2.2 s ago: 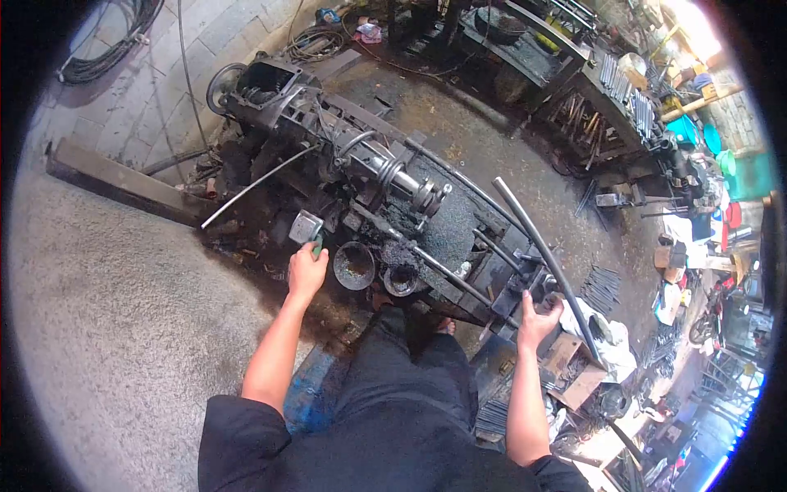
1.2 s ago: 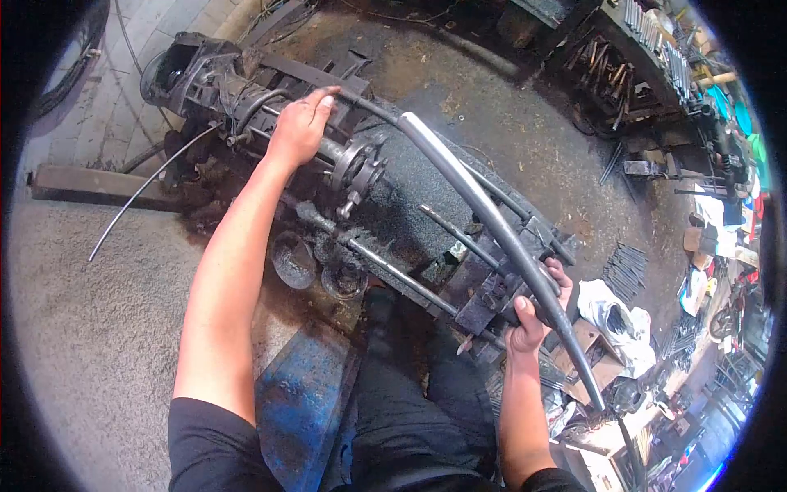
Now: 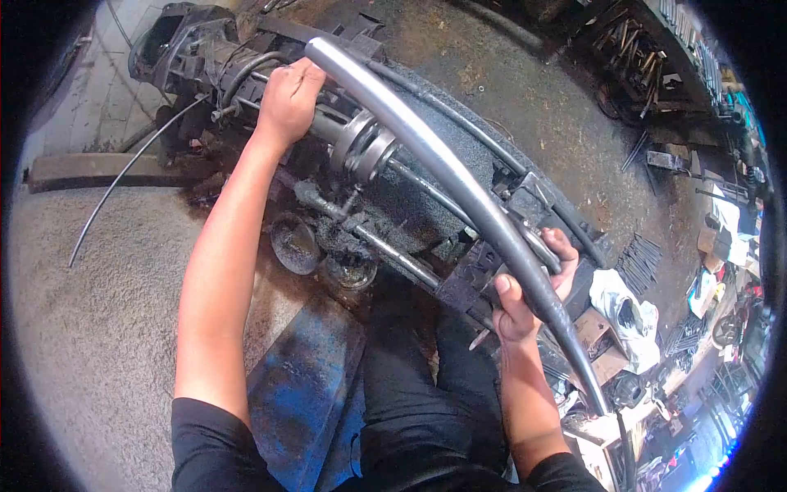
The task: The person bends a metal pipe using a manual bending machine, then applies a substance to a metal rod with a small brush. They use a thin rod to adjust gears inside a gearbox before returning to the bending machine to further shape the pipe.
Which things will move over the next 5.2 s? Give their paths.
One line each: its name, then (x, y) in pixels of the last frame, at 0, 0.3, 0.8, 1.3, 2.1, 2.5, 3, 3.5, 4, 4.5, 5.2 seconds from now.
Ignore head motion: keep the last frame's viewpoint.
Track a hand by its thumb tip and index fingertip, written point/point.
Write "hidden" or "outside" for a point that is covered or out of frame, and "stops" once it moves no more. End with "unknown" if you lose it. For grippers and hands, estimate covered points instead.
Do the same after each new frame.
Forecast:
long metal pipe handle: (487, 215) (479, 213) (483, 212) (501, 219) (514, 262) (535, 287) (530, 297) (511, 274) stops
green switch handle: hidden hidden hidden hidden (215, 256) (223, 240) stops
left hand: (318, 62)/(331, 64) (319, 61)/(334, 61) (326, 65)/(337, 66) (328, 65)/(336, 62) (233, 276)/(211, 258) (232, 258)/(223, 241) (243, 269)/(226, 248) (267, 278)/(226, 245) (269, 284)/(226, 244) (267, 286)/(228, 244) (266, 289)/(227, 249)
right hand: (501, 283)/(554, 235) (499, 277)/(554, 232) (495, 279)/(552, 230) (496, 285)/(546, 235) (522, 233)/(536, 206) (539, 218)/(545, 224) (486, 248)/(524, 261) (454, 239)/(508, 246) (453, 234)/(508, 239) (445, 235)/(508, 237) (436, 236)/(505, 239)

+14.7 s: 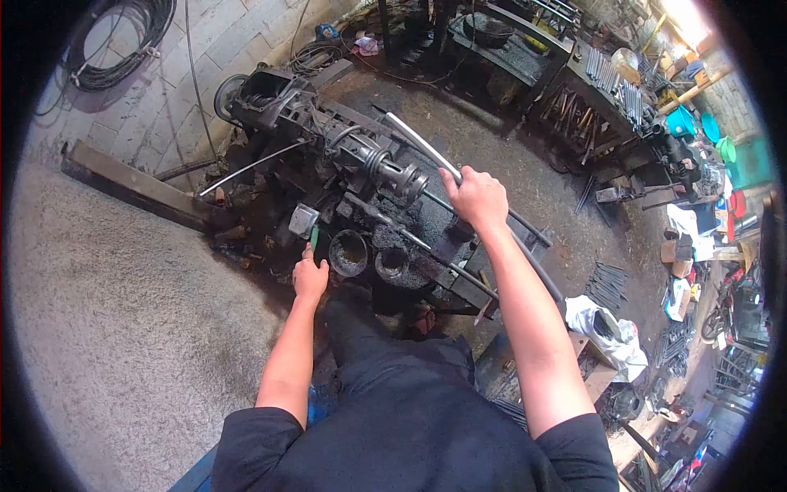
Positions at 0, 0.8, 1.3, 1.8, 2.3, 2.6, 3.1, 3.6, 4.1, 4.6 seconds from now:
long metal pipe handle: (478, 197) (469, 190) (466, 181) stops
thin metal lever rod: (250, 165) (250, 165) (250, 165) (248, 177) (230, 112) (238, 119) (240, 117) (251, 111) (258, 79) (255, 79)
left hand: (325, 261)/(308, 243) (328, 272)/(303, 251) (326, 259)/(318, 253) (251, 167)/(246, 153) (224, 80)/(226, 72) (238, 75)/(243, 67) (247, 79)/(251, 67) (238, 85)/(241, 73) (237, 73)/(242, 60) (244, 79)/(248, 67)
right hand: (443, 172)/(468, 183) (440, 171)/(465, 183) (414, 186)/(414, 158) (264, 153)/(251, 156) (223, 111)/(221, 116) (232, 118)/(227, 121) (235, 115)/(229, 120) (246, 107)/(240, 115) (247, 82)/(251, 81) (246, 79)/(248, 79)

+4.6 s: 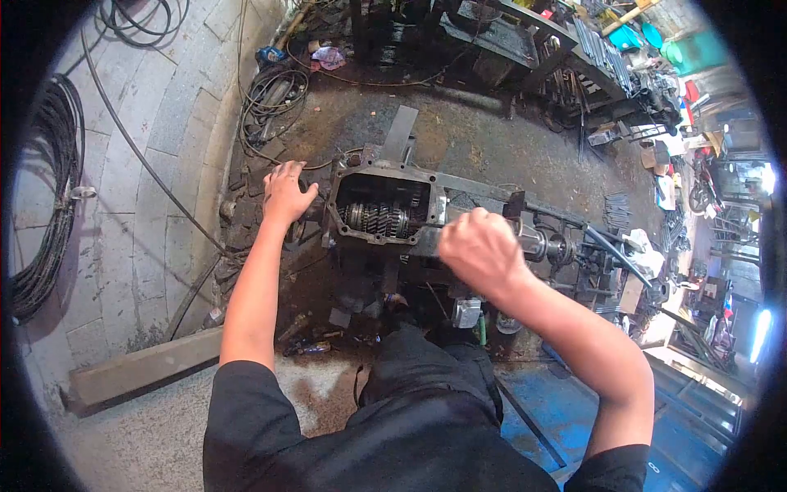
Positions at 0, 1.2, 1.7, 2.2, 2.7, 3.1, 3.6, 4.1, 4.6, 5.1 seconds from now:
thin metal lever rod: (473, 236) (491, 213) (474, 219) (503, 246) (517, 322) (508, 324) (510, 320) (492, 325) (466, 321) (466, 321)
green switch handle: (482, 331) (482, 331) (482, 331) (482, 331) (482, 331) (482, 331) (482, 331) (482, 331) (482, 331) (500, 329)
left hand: (314, 186)/(302, 162) (315, 195)/(304, 174) (310, 226)/(301, 198) (313, 202)/(306, 180) (482, 298)/(488, 286) (505, 323)/(510, 313) (505, 308)/(510, 301) (508, 325)/(515, 306) (477, 334)/(458, 336) (509, 332)/(504, 332)
right hand: (462, 243)/(468, 243) (492, 217)/(494, 221) (455, 222)/(461, 225) (515, 257)/(510, 246) (522, 334)/(516, 323) (515, 340)/(508, 330) (519, 327)/(510, 316) (518, 325)/(506, 315) (633, 273)/(634, 266) (627, 262)/(621, 258)

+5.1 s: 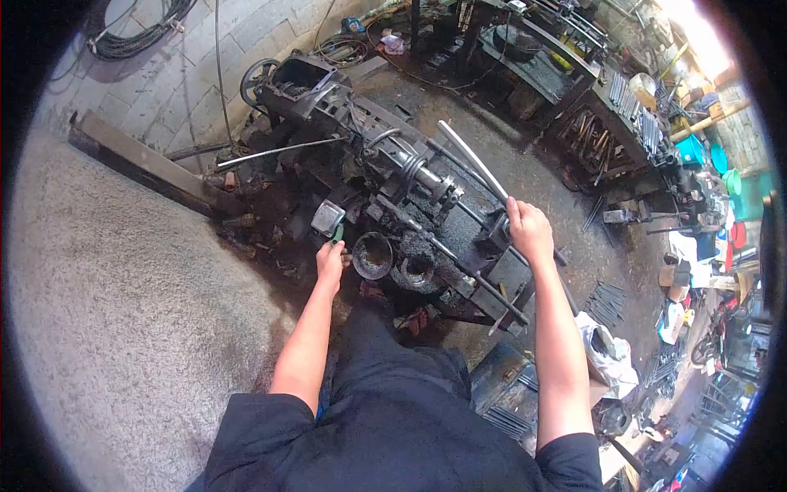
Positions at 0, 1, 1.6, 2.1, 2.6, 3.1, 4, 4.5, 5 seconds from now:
long metal pipe handle: (518, 215) (524, 218) (525, 221) (528, 223) (529, 224) (531, 226) stops
left hand: (342, 241)/(342, 243) (367, 265)/(341, 240) (369, 271)/(340, 238) stops
right hand: (510, 201)/(515, 212) (521, 202)/(524, 211) (533, 207)/(538, 209) (533, 208)/(536, 211) (535, 209)/(540, 213) (537, 211)/(540, 213) stops

